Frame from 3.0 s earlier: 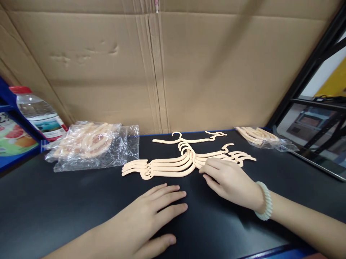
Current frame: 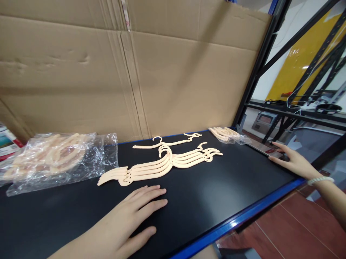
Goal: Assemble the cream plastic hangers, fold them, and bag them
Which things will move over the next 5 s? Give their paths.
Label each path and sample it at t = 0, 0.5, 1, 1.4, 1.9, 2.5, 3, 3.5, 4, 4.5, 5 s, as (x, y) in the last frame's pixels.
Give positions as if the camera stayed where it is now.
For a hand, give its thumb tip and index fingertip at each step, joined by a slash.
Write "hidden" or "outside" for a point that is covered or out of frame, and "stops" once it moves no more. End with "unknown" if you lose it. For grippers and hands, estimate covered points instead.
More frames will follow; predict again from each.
cream hanger end piece: (192, 135) (192, 135) (192, 135) (192, 135) (191, 136) (188, 130) (118, 184) (87, 167) (84, 165) (90, 165) (102, 163)
cream folding plastic hanger: (162, 144) (162, 144) (162, 144) (162, 144) (162, 144) (162, 144) (162, 144) (162, 147) (171, 132) (180, 149) (177, 153)
left hand: (151, 226)/(170, 204) (150, 224)/(168, 204) (148, 226)/(169, 205) (149, 226)/(169, 207) (151, 232)/(167, 207) (150, 231)/(165, 207) (136, 186)/(142, 180) (107, 164)/(110, 177) (108, 160)/(107, 169) (118, 168)/(117, 173) (121, 173)/(121, 175)
right hand: (270, 156)/(270, 143) (272, 159)/(268, 144) (270, 159)/(268, 143) (258, 140)/(257, 133) (192, 135)/(192, 133) (191, 131)/(194, 130) (132, 186)/(134, 171) (173, 145)/(173, 146) (180, 139)/(178, 135) (189, 153)/(181, 148) (190, 153)/(181, 152)

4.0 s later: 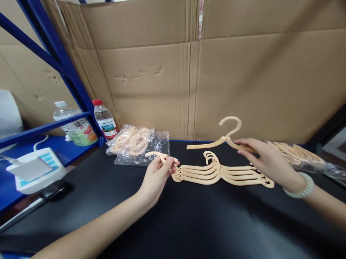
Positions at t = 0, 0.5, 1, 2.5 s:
cream hanger end piece: (161, 157) (165, 158) (172, 159) (171, 176)
cream folding plastic hanger: (225, 140) (236, 161) (236, 166) (224, 155)
left hand: (176, 157)/(172, 163) (184, 166)/(181, 169) (186, 171)/(185, 173) outside/(235, 247)
right hand: (239, 150)/(235, 145) (250, 169)/(242, 162) (252, 170)/(241, 166) (246, 171)/(235, 166)

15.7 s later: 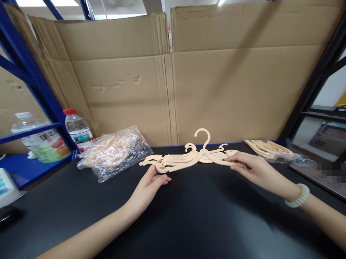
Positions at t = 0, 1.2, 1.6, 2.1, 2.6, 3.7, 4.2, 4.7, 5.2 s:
cream folding plastic hanger: (203, 154) (197, 161) (196, 161) (196, 160) (202, 193) (195, 200) stops
left hand: (168, 174)/(167, 166) (173, 178)/(175, 169) (173, 177)/(175, 169) (172, 177)/(174, 169) (178, 177)/(176, 167) (189, 190)/(187, 168) (190, 191)/(187, 172) (187, 196)/(190, 188) (183, 208)/(194, 192)
right hand: (232, 165)/(225, 162) (236, 164)/(228, 163) (234, 164)/(227, 162) (230, 167)/(223, 155) (225, 168)/(219, 159) (209, 205)/(193, 185) (211, 210)/(197, 194) (209, 218)/(193, 188) (209, 214)/(195, 184)

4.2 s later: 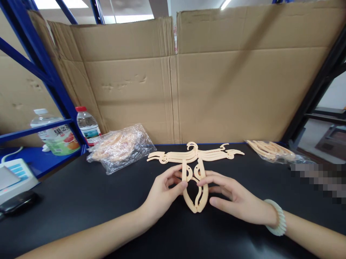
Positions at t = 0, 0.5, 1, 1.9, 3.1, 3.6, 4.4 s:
left hand: (190, 183)/(188, 167) (188, 189)/(190, 182) (183, 199)/(194, 185) (181, 193)/(192, 180) (179, 188)/(185, 177) (176, 180)/(181, 177) (173, 179)/(178, 174)
right hand: (209, 201)/(196, 186) (207, 209)/(193, 182) (207, 205)/(195, 179) (211, 206)/(195, 190) (213, 202)/(198, 190) (231, 155)/(225, 153) (223, 162)/(225, 165)

